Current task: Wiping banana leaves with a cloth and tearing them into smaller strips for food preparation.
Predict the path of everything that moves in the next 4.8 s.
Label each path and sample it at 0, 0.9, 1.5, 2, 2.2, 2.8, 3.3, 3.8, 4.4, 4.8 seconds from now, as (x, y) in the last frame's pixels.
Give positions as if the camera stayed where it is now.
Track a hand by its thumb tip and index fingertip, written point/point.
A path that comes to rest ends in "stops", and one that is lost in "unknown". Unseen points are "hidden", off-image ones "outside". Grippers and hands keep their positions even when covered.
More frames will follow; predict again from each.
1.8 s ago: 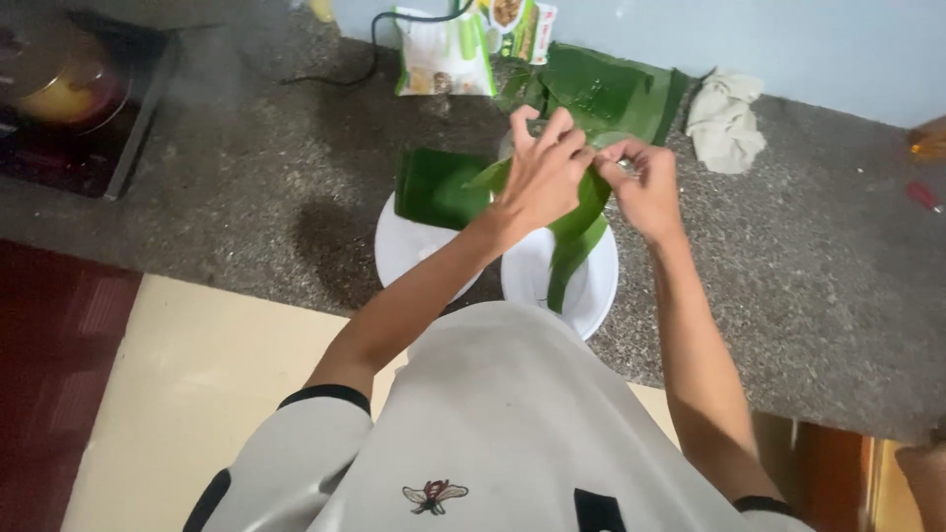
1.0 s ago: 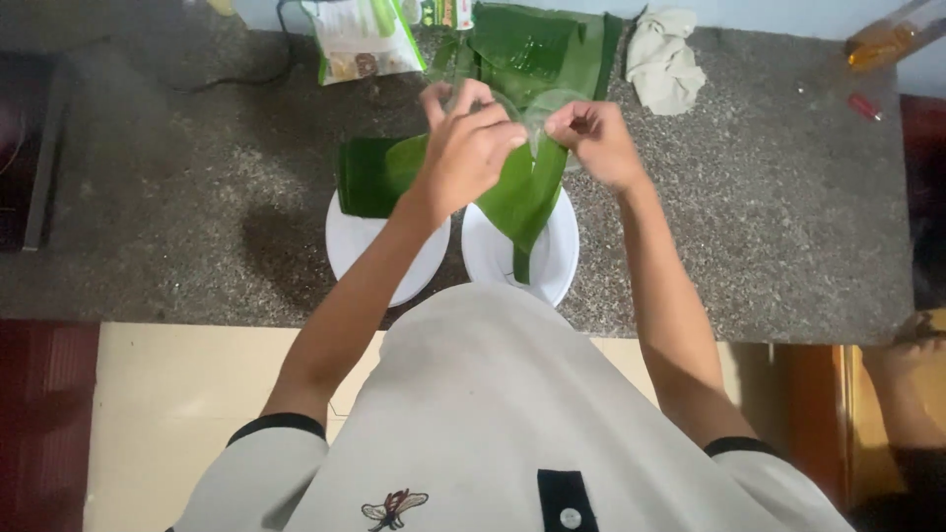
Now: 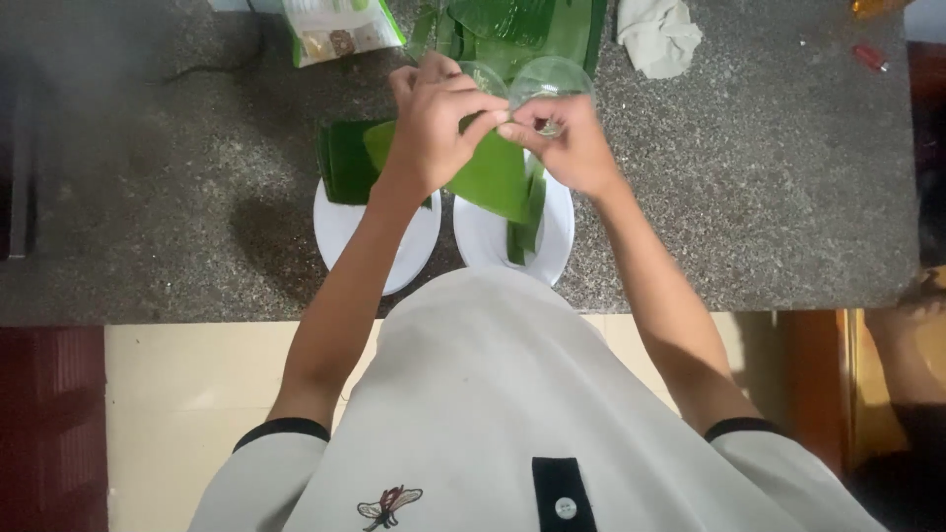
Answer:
green banana leaf piece: (485, 174) (494, 173) (496, 179) (497, 175) (502, 171) (456, 156) (487, 149) (494, 159) (500, 163) (504, 165)
left hand: (508, 122)/(503, 107) (497, 117)/(483, 129) (486, 118)/(490, 127) (474, 115)/(488, 111) (487, 110)/(492, 119) (458, 96)/(449, 90) (484, 106)/(474, 105) (503, 119)/(491, 118) (501, 103)/(489, 112) (474, 111)/(488, 115)
right hand: (495, 131)/(499, 135) (509, 126)/(503, 107) (507, 125)/(496, 132) (500, 116)/(494, 122) (512, 118)/(509, 124) (544, 128)/(550, 165) (509, 119)/(503, 132) (509, 114)/(500, 112) stops

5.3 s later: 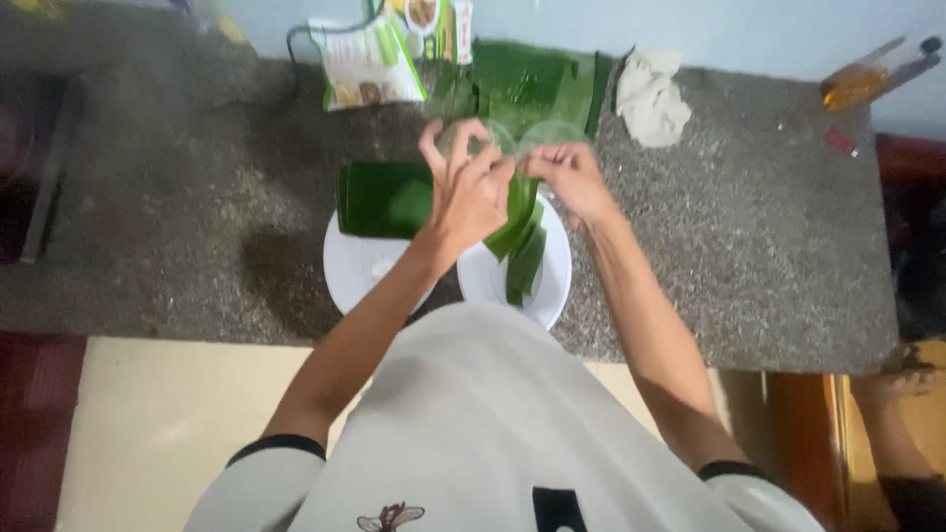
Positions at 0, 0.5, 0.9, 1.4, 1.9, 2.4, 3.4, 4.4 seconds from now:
green banana leaf piece: (514, 211) (511, 214) (481, 191) (490, 195) (502, 194) (503, 199) (506, 195) (490, 193)
narrow banana leaf strip: hidden hidden (531, 236) (514, 253) (514, 253) (514, 253) (514, 253) hidden
left hand: (501, 168)/(508, 169) (505, 168)/(508, 176) (485, 155)/(480, 148) (496, 153)/(495, 150) (492, 155)/(490, 155) (503, 158)/(502, 157) (492, 151)/(499, 159) (491, 152)/(492, 148)
right hand: (516, 165)/(519, 174) (518, 168)/(518, 168) (543, 199)/(535, 204) (539, 176)/(515, 187) (528, 180)/(527, 182) (527, 184)/(526, 189) (515, 155)/(513, 166) (540, 166)/(539, 168)

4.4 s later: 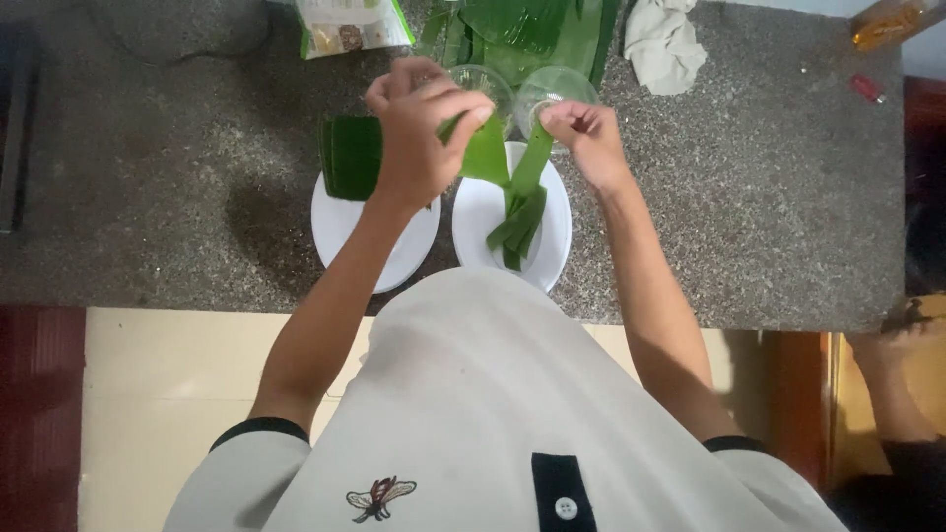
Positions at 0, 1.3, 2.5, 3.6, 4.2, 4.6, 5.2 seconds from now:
green banana leaf piece: (483, 152) (464, 189) outside stops
green banana leaf piece: (358, 158) (358, 158) (402, 135) (520, 136) (492, 159) (507, 156) (496, 160)
narrow banana leaf strip: (531, 163) (506, 207) hidden hidden hidden hidden hidden
left hand: (483, 107)/(485, 103) (439, 169)/(432, 178) (387, 126)/(371, 132) (519, 67)/(518, 70) (530, 89)/(523, 93) (529, 96)/(522, 90) (521, 97)/(513, 93)
right hand: (539, 121)/(538, 123) (475, 180)/(476, 179) (484, 175)/(486, 154) (540, 61)/(524, 56) (539, 91)/(528, 102) (538, 91)/(530, 95) (532, 96)/(520, 102)

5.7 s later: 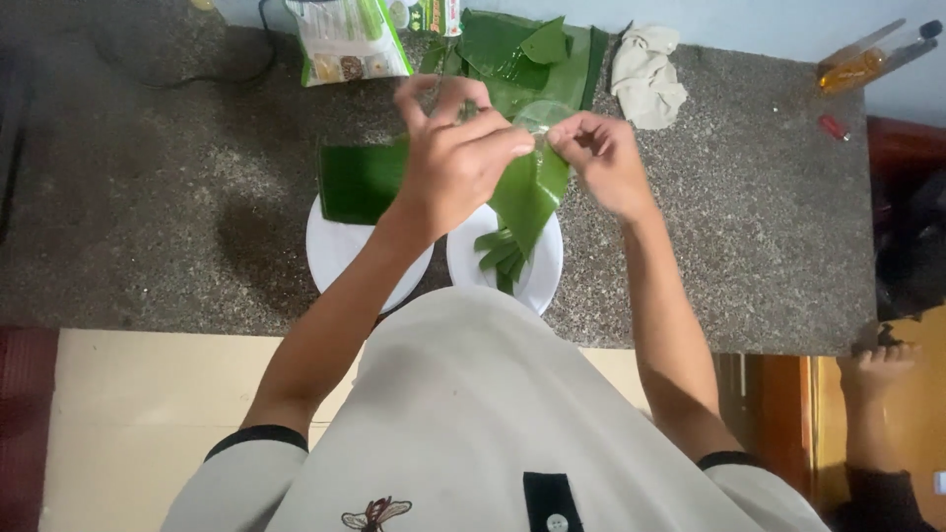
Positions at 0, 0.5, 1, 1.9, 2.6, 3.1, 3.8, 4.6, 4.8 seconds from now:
green banana leaf piece: (520, 192) (458, 178) (491, 195) (499, 194) (499, 211) (502, 207) (484, 193) (501, 189) (499, 198)
narrow banana leaf strip: (550, 185) (524, 229) hidden hidden hidden hidden hidden hidden hidden
left hand: (530, 131)/(521, 149) (459, 108)/(459, 98) (489, 129)/(490, 127) (495, 147)/(497, 146) (499, 152)/(501, 157) (513, 151)/(512, 165) (504, 140)/(502, 137) (499, 132)/(497, 136) (507, 143)/(504, 144)
right hand: (551, 139)/(546, 146) (558, 180)/(553, 199) (509, 149)/(506, 145) (513, 146)/(510, 142) (514, 151)/(514, 156) (537, 170)/(534, 170) (514, 170)/(505, 166) (521, 164)/(519, 145) (515, 143)/(510, 139)

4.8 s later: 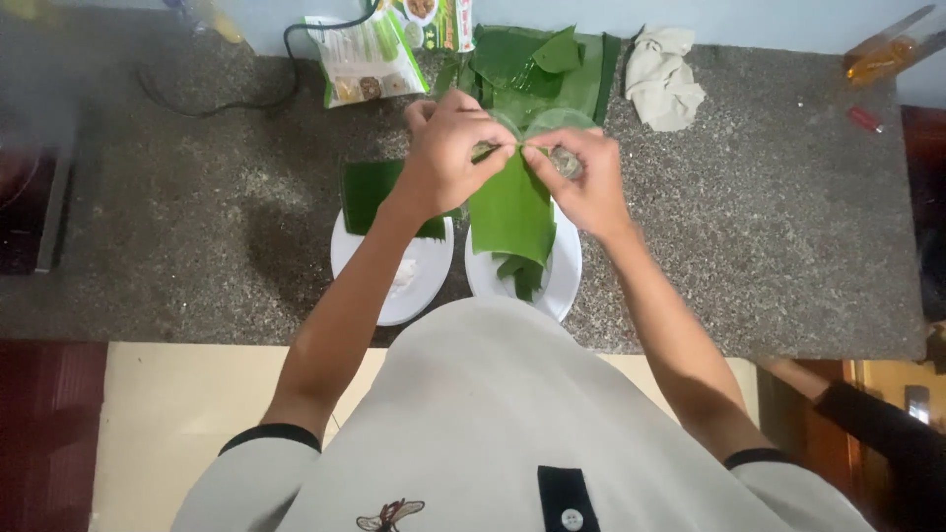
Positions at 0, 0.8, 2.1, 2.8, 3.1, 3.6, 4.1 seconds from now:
green banana leaf piece: (510, 204) (513, 223) (487, 172) (516, 188) (513, 189) (529, 205) (524, 197)
left hand: (516, 151)/(513, 152) (487, 160)/(508, 165) (463, 105)/(463, 108) (502, 109)/(506, 105) (504, 115)/(506, 117) (516, 128)/(515, 131) (523, 129)/(520, 139)
right hand: (524, 150)/(518, 147) (519, 161)/(514, 165) (599, 189)/(592, 219) (526, 143)/(525, 139) (531, 143)/(534, 127) (524, 139)/(521, 134) (535, 129)/(529, 129)

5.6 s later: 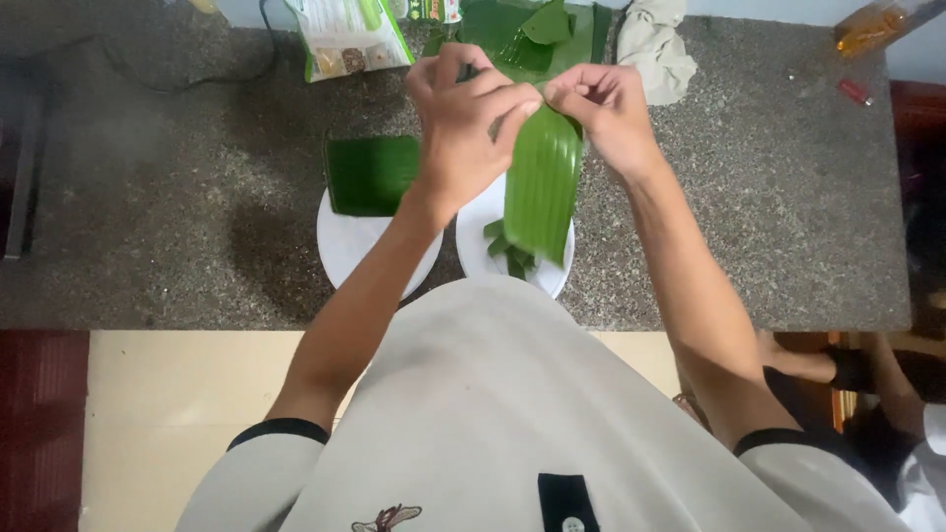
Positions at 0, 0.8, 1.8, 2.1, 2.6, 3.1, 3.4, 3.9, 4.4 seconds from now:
green banana leaf piece: (542, 180) (494, 165) (517, 230) (517, 230) hidden hidden hidden hidden hidden
green banana leaf piece: (374, 176) (374, 176) (374, 176) (375, 156) (429, 105) (494, 145) (517, 153) (518, 178) (505, 192)
narrow banana leaf strip: hidden (547, 212) (531, 173) (531, 173) (531, 173) hidden hidden hidden hidden
left hand: (532, 98)/(532, 99) (488, 104)/(486, 103) (372, 191)/(330, 199) (360, 197)/(322, 194) (433, 159)/(428, 170) (499, 150)/(479, 124) (525, 107)/(525, 104) (527, 130)/(524, 131) (515, 135)/(510, 147)
right hand: (546, 93)/(544, 104) (577, 168)/(572, 173) (565, 222)/(580, 221) (569, 230)/(583, 225) (453, 193)/(448, 159) (518, 140)/(511, 136) (540, 128)/(538, 111) (536, 125)/(534, 129) (526, 138)/(525, 140)

